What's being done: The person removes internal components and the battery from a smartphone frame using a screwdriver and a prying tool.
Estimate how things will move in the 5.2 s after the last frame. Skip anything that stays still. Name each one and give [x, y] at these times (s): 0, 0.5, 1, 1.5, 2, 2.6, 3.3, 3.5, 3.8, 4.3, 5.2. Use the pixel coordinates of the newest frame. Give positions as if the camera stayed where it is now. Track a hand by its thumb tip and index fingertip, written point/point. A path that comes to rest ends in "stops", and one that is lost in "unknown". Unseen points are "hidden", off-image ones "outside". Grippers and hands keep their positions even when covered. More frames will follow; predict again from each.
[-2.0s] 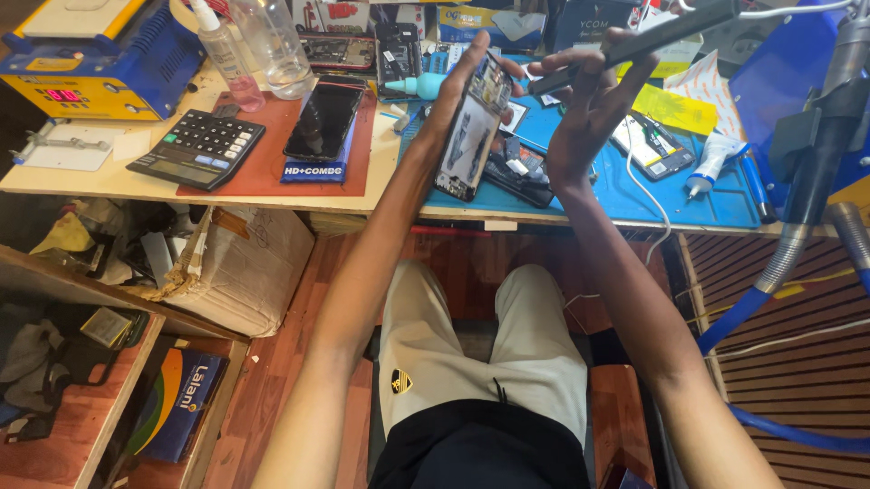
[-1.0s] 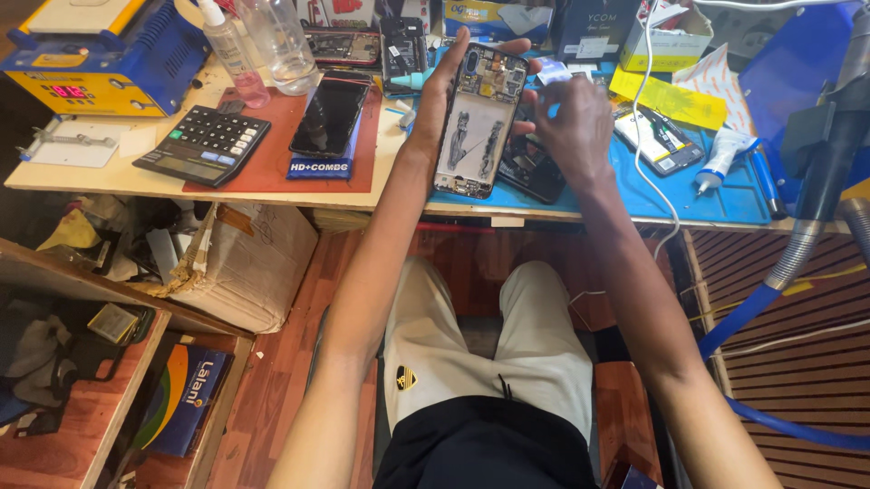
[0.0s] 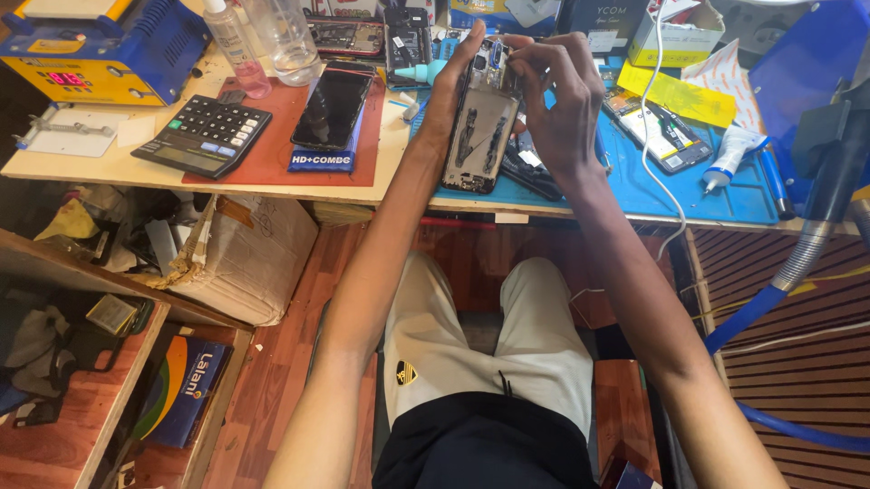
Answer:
phone motherboard: [492, 65] [535, 61] [496, 71] [496, 66] [484, 54] [487, 55] [485, 57] [482, 56] [480, 63] [481, 59] [477, 71]
left hand: [469, 30]/[526, 45] [462, 31]/[516, 47] [455, 29]/[508, 30] [513, 70]/[515, 56] [493, 57]/[493, 37] [497, 67]/[496, 33] [498, 63]/[492, 38] [501, 66]/[488, 43] [497, 69]/[472, 35] [490, 93]/[491, 36] [482, 99]/[484, 60]
right hand: [518, 60]/[522, 55] [542, 54]/[542, 50] [529, 64]/[530, 59] [529, 64]/[525, 56] [503, 94]/[514, 87] [511, 89]/[518, 86] [513, 85]/[516, 87] [512, 87]/[516, 87] [512, 89]/[517, 90] [518, 86]/[522, 83] [513, 92]/[517, 84]

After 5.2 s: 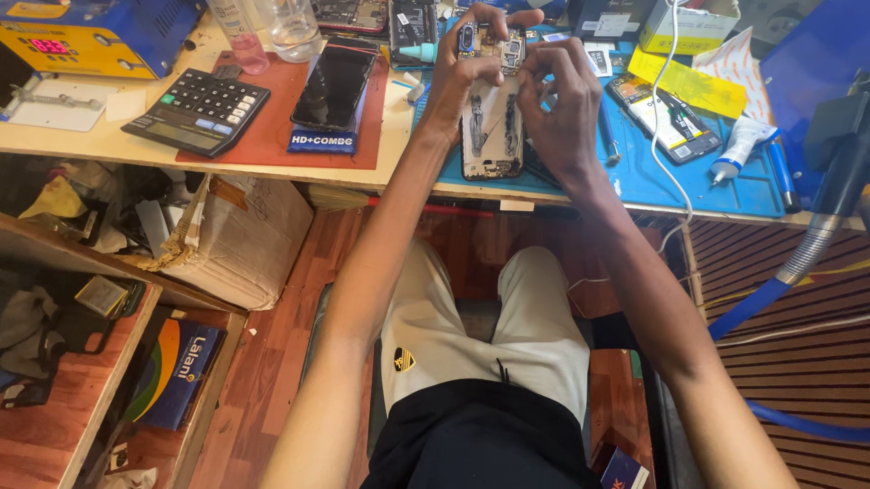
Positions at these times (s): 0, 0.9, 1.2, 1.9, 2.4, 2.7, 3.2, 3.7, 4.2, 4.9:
smartphone frame: [491, 106] [494, 111] [495, 103] [482, 85] [471, 77] [471, 76] [478, 84] [478, 71] [499, 96] [504, 103]
phone motherboard: [489, 48] [502, 58] [503, 42] [548, 25] [550, 43] [548, 41] [548, 47] [541, 110] [538, 117] hidden
left hand: [493, 78]/[497, 35] [498, 82]/[517, 16] [500, 68]/[517, 16] [407, 19]/[477, 19] [386, 23]/[449, 10] [386, 22]/[447, 11] [408, 11]/[470, 7] outside outside outside/[530, 18]
right hand: [525, 72]/[531, 62] [516, 85]/[515, 33] [523, 76]/[518, 40] [572, 44]/[579, 15] [582, 38]/[578, 29] [580, 41]/[575, 31] [578, 41]/[579, 34] [536, 85]/[538, 81] [562, 50]/[560, 48] [563, 47]/[556, 38]

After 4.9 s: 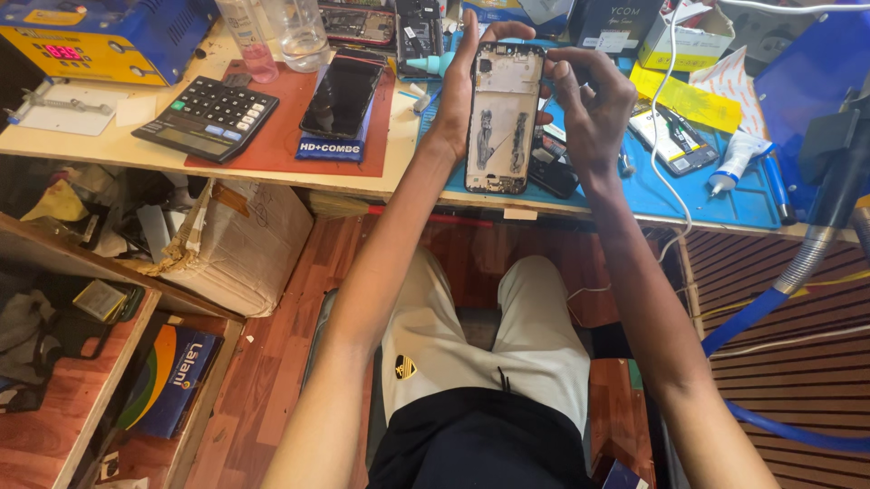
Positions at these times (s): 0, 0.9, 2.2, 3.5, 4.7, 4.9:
smartphone frame: [503, 118] [498, 119] [514, 118] [515, 133] [513, 142] [509, 140]
flat prying tool with pale green label: hidden hidden [622, 39] [590, 44] [590, 63] [586, 56]
left hand: [460, 20]/[528, 38] [490, 52]/[527, 48] [517, 61]/[527, 56] [541, 81]/[539, 72] [544, 88]/[531, 85] [543, 88]/[532, 84]
right hand: [560, 66]/[553, 57] [607, 46]/[590, 39] [619, 31]/[628, 25] [553, 61]/[568, 42] [548, 74]/[569, 60] [547, 71]/[567, 58]

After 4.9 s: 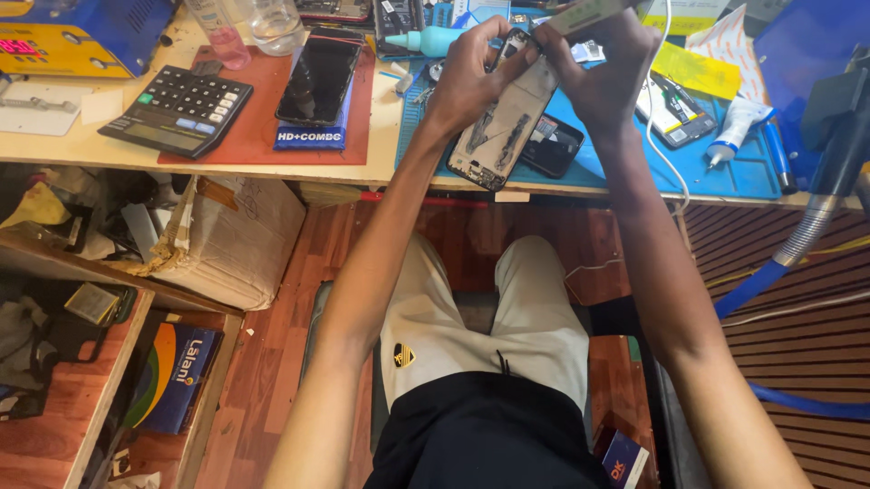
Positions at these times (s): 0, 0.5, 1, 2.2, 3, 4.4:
flat prying tool with pale green label: [585, 15] [593, 4] [600, 8] [595, 2] outside [621, 30]
left hand: [538, 54]/[527, 49] [539, 57]/[519, 24] [542, 57]/[522, 25] [546, 67]/[529, 47] [549, 73]/[535, 45] [547, 67]/[530, 34]
right hand: [542, 33]/[564, 18] [551, 29]/[573, 9] [555, 29]/[578, 3] [549, 37]/[568, 8] [552, 36]/[568, 14] [549, 52]/[554, 37]

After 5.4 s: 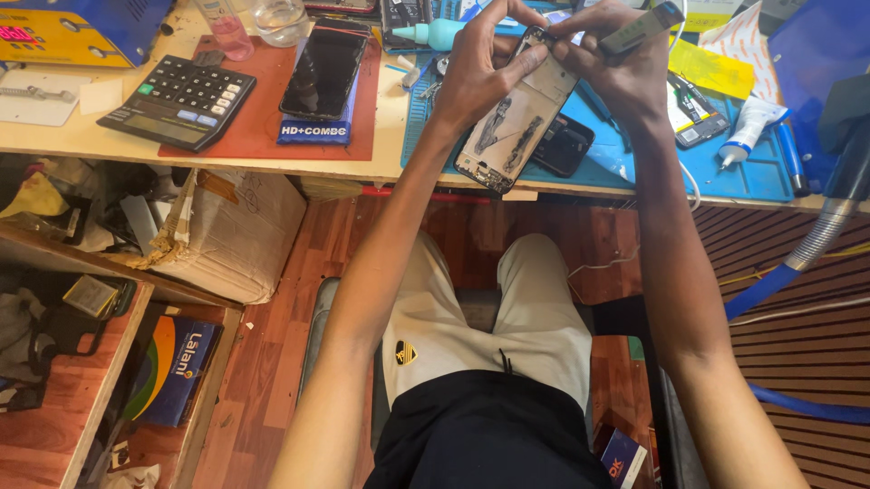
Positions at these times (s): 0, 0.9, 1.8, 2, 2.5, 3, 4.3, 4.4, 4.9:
smartphone frame: [517, 113] [523, 117] [550, 37] [569, 32] [606, 26] [558, 4] [529, 17] stops
flat prying tool with pale green label: [636, 30] [631, 20] [676, 26] [692, 21] outside [623, 28] [593, 40] stops
left hand: [543, 53]/[540, 23] [529, 36]/[526, 33] [475, 7]/outside [490, 6]/outside [514, 50]/outside [520, 60]/outside [514, 54]/outside stops
right hand: [558, 53]/[557, 32] [593, 10]/[566, 13] outside outside outside [569, 22]/[567, 7] [543, 41]/[545, 28] [544, 41]/[546, 28] [553, 37]/[555, 23]

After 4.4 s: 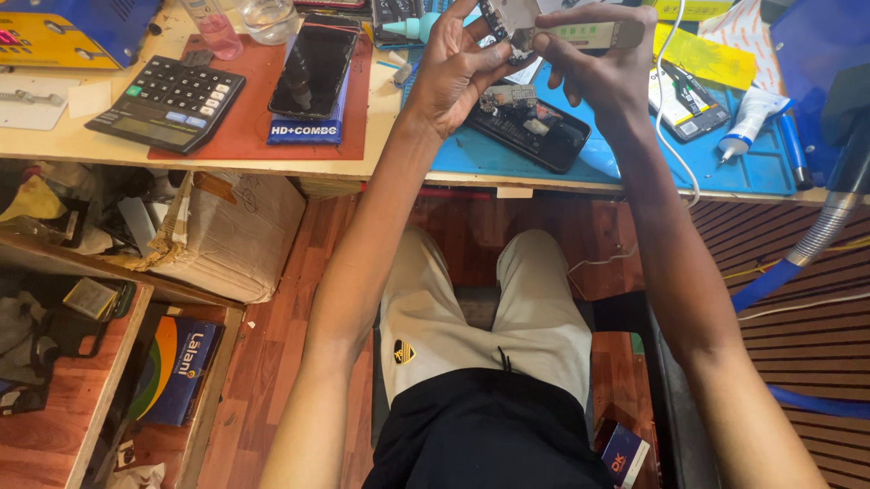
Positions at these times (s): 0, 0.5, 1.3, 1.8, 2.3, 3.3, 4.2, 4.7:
smartphone frame: [519, 16] [518, 18] [516, 21] [515, 27] [513, 31] stops
flat prying tool with pale green label: [587, 35] [590, 30] [588, 36] [590, 36] [581, 40] [590, 35] [564, 56] [584, 36]
left hand: [507, 51]/outside [508, 45]/outside [506, 48]/outside [508, 46]/outside [503, 48]/outside [507, 42]/[504, 3] [503, 43]/outside [510, 46]/[504, 9]
right hand: [538, 39]/[540, 25] [547, 35]/[549, 20] [538, 37]/[540, 24] [547, 35]/[550, 26] [538, 44]/[544, 29] [550, 33]/[553, 27] [528, 48]/[528, 40] [543, 39]/[548, 28]

